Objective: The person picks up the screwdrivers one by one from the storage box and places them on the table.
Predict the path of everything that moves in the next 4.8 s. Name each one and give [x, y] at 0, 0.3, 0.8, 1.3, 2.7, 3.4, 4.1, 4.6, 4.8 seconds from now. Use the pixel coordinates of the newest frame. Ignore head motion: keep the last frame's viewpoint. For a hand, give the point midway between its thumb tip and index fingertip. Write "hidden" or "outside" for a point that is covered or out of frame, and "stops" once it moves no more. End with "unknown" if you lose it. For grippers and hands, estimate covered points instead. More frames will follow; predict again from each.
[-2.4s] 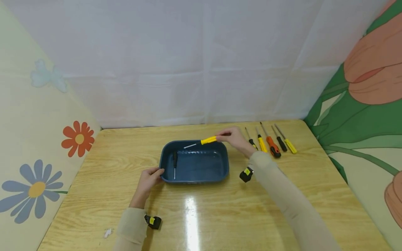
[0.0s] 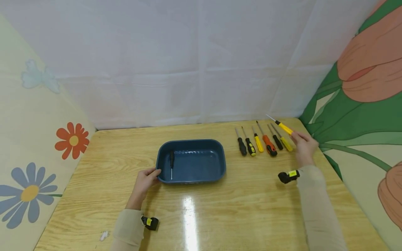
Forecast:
yellow screwdriver with black collar: [283, 127] [290, 131] [293, 136] [291, 139] [287, 140] stops
right hand: [298, 132] [302, 136] [304, 141] [300, 143] [301, 141] [292, 129] [264, 115] [237, 115] [230, 118]

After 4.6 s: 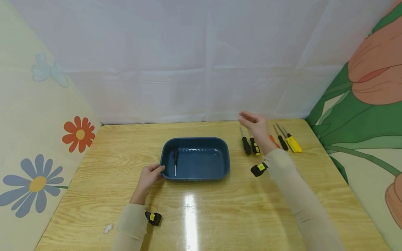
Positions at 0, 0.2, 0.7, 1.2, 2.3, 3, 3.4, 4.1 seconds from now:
right hand: [243, 114] [235, 116] [213, 130] [199, 136] [179, 147] [176, 154] [177, 157] [181, 155]

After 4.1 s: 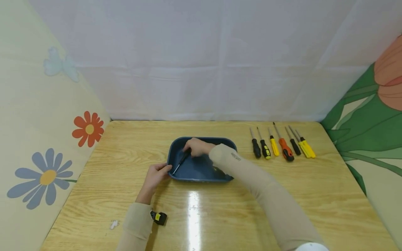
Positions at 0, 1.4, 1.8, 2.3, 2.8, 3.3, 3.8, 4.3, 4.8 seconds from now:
small slim black screwdriver: [182, 160] [187, 160] [189, 158] [193, 153] [199, 147] [209, 139] [219, 134] [235, 132] [248, 135]
right hand: [188, 155] [192, 155] [194, 154] [198, 149] [206, 144] [216, 136] [226, 133] [242, 133] [253, 138]

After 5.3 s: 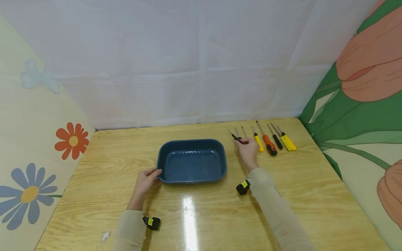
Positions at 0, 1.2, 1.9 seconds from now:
small slim black screwdriver: [237, 139] [233, 144] [231, 146]
right hand: [239, 141] [238, 149] [238, 141]

